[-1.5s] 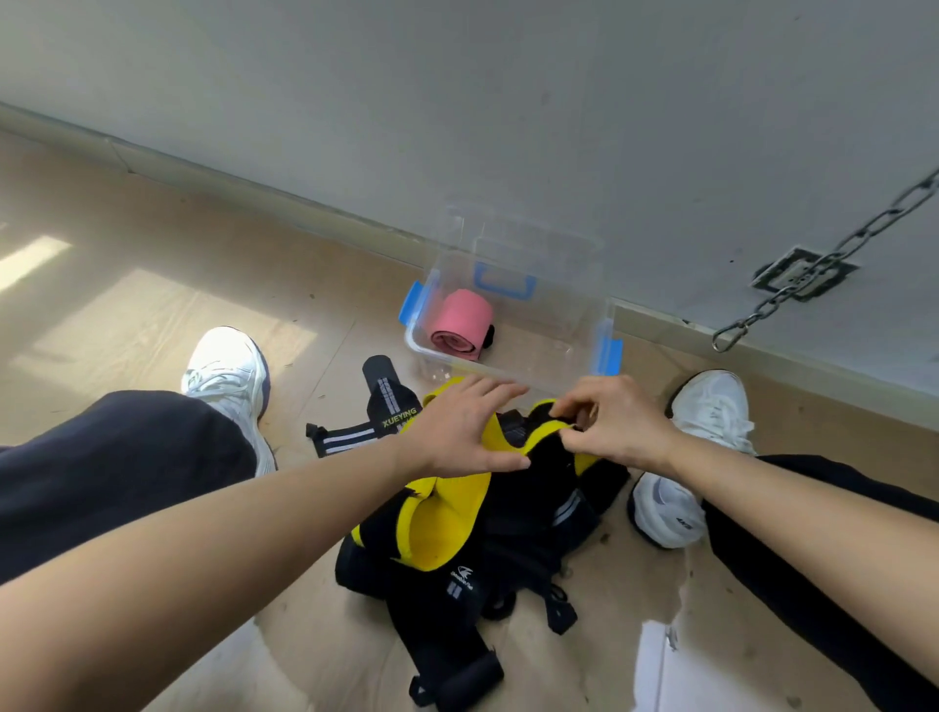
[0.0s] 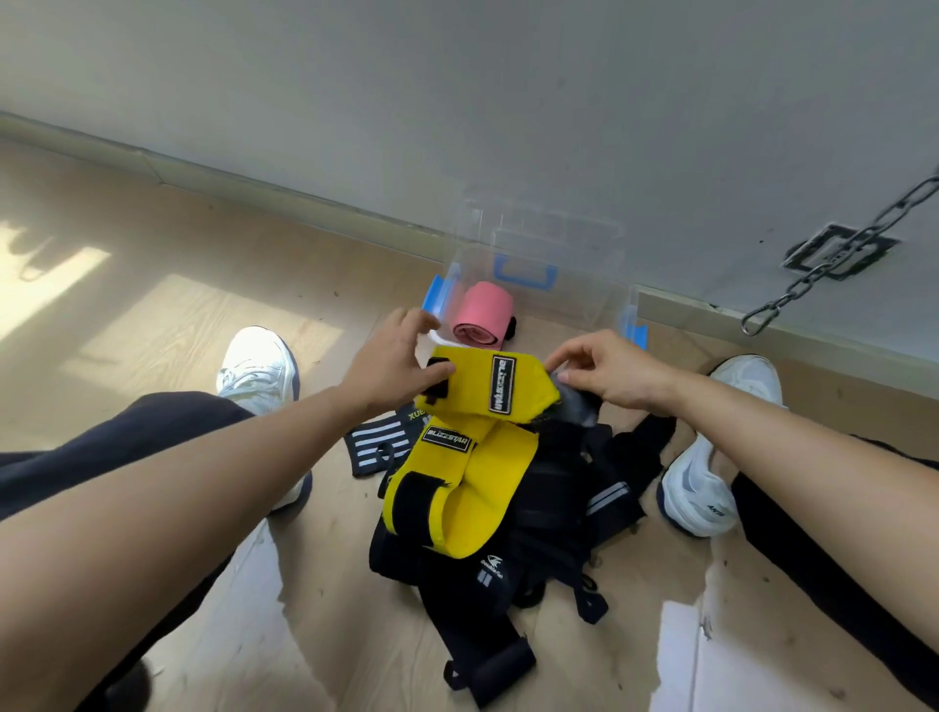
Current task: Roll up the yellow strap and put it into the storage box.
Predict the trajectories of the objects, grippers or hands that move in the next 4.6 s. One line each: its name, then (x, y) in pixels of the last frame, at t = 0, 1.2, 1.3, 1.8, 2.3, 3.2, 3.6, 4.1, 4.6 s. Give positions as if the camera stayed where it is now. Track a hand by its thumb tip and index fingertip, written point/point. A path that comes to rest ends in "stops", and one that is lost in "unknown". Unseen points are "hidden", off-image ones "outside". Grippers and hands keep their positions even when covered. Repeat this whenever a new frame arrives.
yellow strap with black velcro: (472, 433) (498, 438) (529, 438) (450, 406) (431, 414) (407, 442) (454, 455) (452, 448) (523, 385)
black padded wrap: (550, 484) (506, 670) (492, 669) (411, 552) (430, 471) (418, 467) (409, 457) (420, 460) (451, 482)
left hand: (452, 364)/(438, 336) (464, 301)/(469, 303) (462, 247)/(467, 265) (399, 275)/(369, 263) (335, 374)/(314, 359) (258, 382)/(238, 376) (247, 400)/(226, 391) (312, 380)/(297, 363) (441, 252)/(452, 280)
right hand: (559, 375)/(543, 373) (751, 84)/(759, 113) (774, 58)/(843, 110) (577, 273)/(575, 276) (465, 379)/(431, 334) (391, 400)/(371, 382) (439, 355)/(447, 357) (518, 352)/(527, 345) (601, 194)/(614, 218)

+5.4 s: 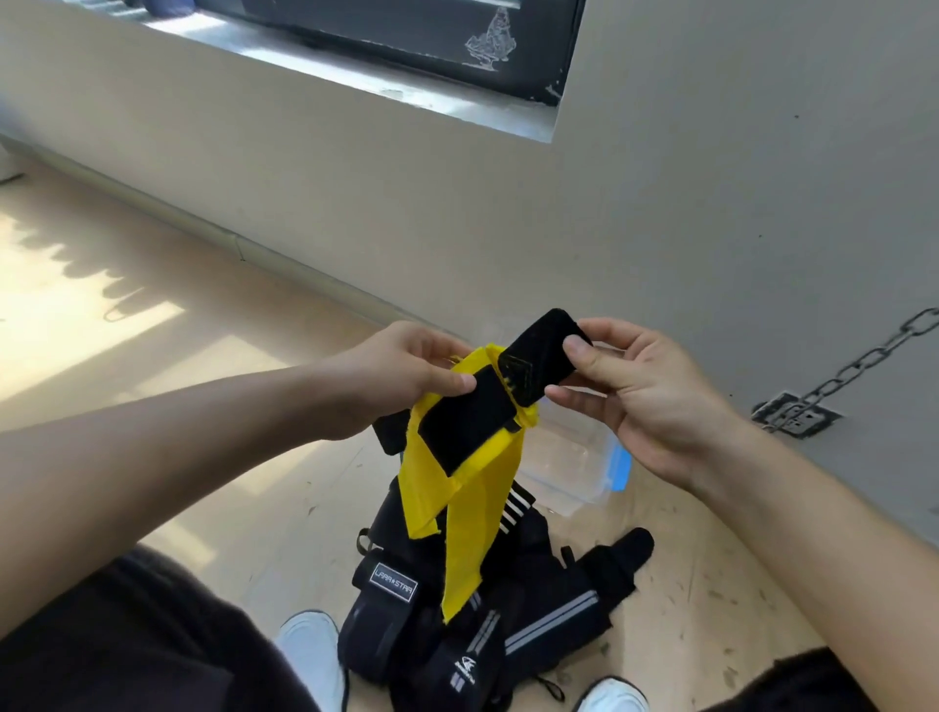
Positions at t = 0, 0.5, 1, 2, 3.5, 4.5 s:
yellow strap with black velcro: (469, 455) (467, 461) (461, 450) (483, 409) (473, 373) (445, 315)
black padded wrap: (418, 536) (421, 544) (422, 544) (439, 555) (478, 484) (464, 434)
left hand: (470, 382)/(488, 372) (467, 379)/(492, 380) (474, 376)/(468, 349) (496, 345)/(498, 345) (481, 365)/(490, 351) (424, 285)/(440, 290)
right hand: (568, 348)/(552, 337) (530, 392)/(514, 381) (496, 436)/(479, 409) (516, 360)/(535, 331) (518, 351)/(514, 336) (462, 391)/(484, 373)

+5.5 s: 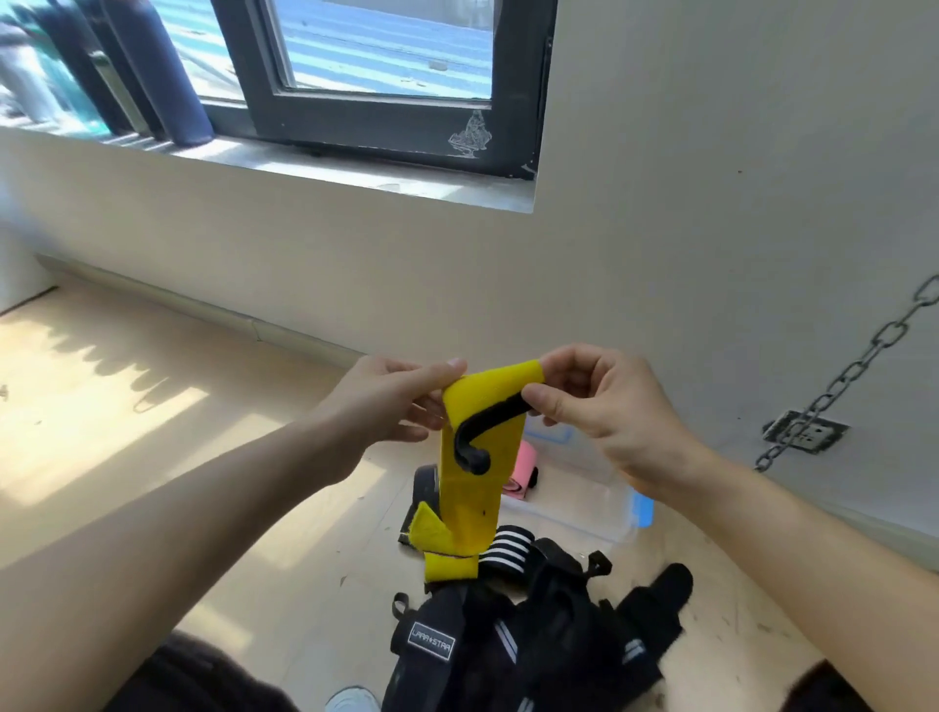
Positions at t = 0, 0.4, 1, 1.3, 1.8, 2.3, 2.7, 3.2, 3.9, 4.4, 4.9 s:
yellow strap with black velcro: (477, 448) (477, 454) (473, 451) (478, 461) (470, 462) (467, 456) (467, 456) (466, 457) (476, 447) (460, 454) (470, 428)
left hand: (463, 363)/(454, 402) (488, 428)/(491, 381) (464, 378)/(481, 371) (469, 391)/(483, 387) (474, 401)/(477, 397) (469, 405)/(465, 387) (464, 396)/(468, 405) (461, 423)/(458, 392) (474, 367)/(476, 385) (459, 407)/(454, 377) (461, 352)/(471, 359)
right hand: (526, 395)/(530, 384) (520, 399)/(519, 392) (507, 386)/(498, 362) (505, 395)/(498, 381) (496, 415)/(499, 398) (493, 401)/(486, 387) (494, 410)/(487, 393) (496, 395)/(477, 395) (499, 386)/(491, 366) (482, 372)/(475, 378) (492, 363)/(488, 347)

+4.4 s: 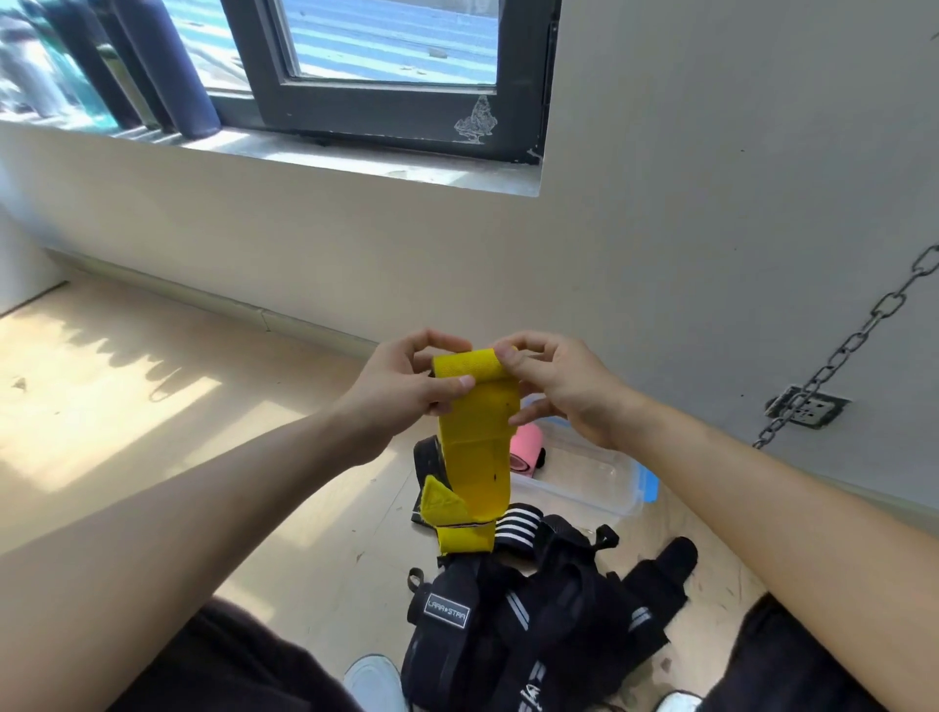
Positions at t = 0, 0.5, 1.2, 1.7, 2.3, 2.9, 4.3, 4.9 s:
yellow strap with black velcro: (475, 426) (484, 400) (490, 399) (487, 405) (492, 402) (483, 402) (517, 382) (495, 400)
left hand: (474, 381)/(468, 353) (476, 327)/(484, 335) (494, 358)/(486, 324) (489, 357)/(487, 336) (483, 339)/(494, 351) (494, 371)/(492, 332) (475, 378)/(466, 383) (486, 349)/(493, 357)
right hand: (495, 347)/(488, 354) (505, 338)/(500, 324) (514, 334)/(505, 320) (522, 328)/(499, 347) (516, 349)/(508, 334) (510, 362)/(504, 334) (540, 331)/(537, 311) (525, 358)/(508, 322)

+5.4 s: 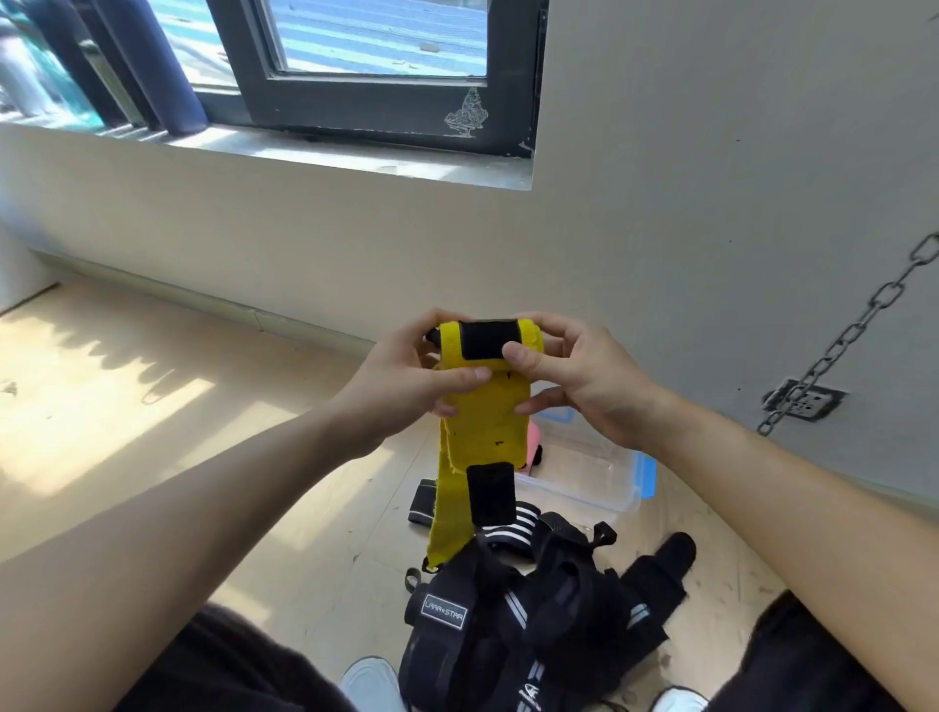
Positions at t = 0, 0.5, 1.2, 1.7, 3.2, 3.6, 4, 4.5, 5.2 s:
yellow strap with black velcro: (486, 393) (486, 401) (490, 400) (480, 403) (495, 401) (491, 388) (489, 383) (491, 376) (491, 368)
left hand: (491, 367)/(481, 331) (488, 339)/(491, 340) (489, 329)/(493, 339) (485, 366)/(484, 331) (503, 372)/(490, 317) (487, 343)/(494, 336) (489, 353)/(484, 318) (489, 354)/(497, 346) (495, 381)/(482, 305)
right hand: (506, 350)/(493, 333) (508, 370)/(499, 324) (512, 356)/(503, 321) (511, 327)/(488, 347) (515, 342)/(501, 327) (513, 372)/(503, 316) (508, 342)/(489, 337) (512, 362)/(507, 314) (510, 340)/(492, 329)

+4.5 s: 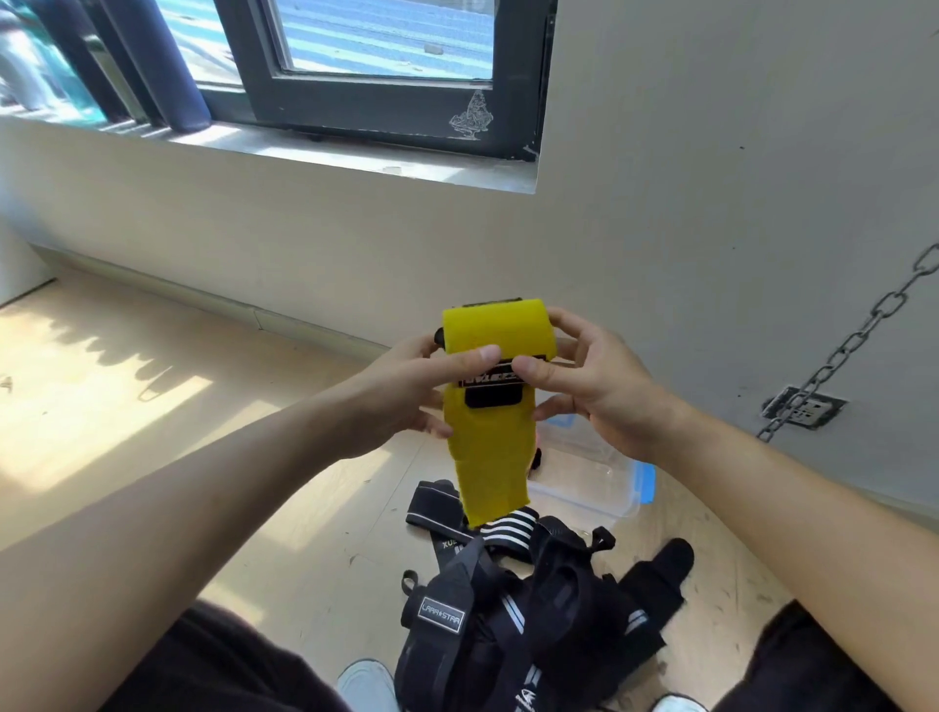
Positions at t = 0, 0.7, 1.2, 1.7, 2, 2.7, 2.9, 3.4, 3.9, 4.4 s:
yellow strap with black velcro: (494, 379) (495, 371) (490, 371) (497, 381) (498, 371) (498, 369) (501, 355) (492, 355) (498, 367) (505, 355)
left hand: (493, 356)/(501, 349) (499, 384)/(486, 307) (494, 342)/(491, 334) (492, 387)/(485, 319) (491, 357)/(495, 344) (481, 388)/(479, 312) (486, 363)/(487, 326) (476, 368)/(474, 312) (488, 360)/(490, 360) (530, 376)/(481, 339)
right hand: (517, 365)/(511, 317) (515, 343)/(496, 331) (514, 387)/(509, 318) (525, 337)/(495, 338) (521, 356)/(513, 313) (528, 352)/(512, 326) (530, 359)/(523, 309) (525, 360)/(512, 317) (530, 364)/(525, 321) (539, 349)/(542, 349)

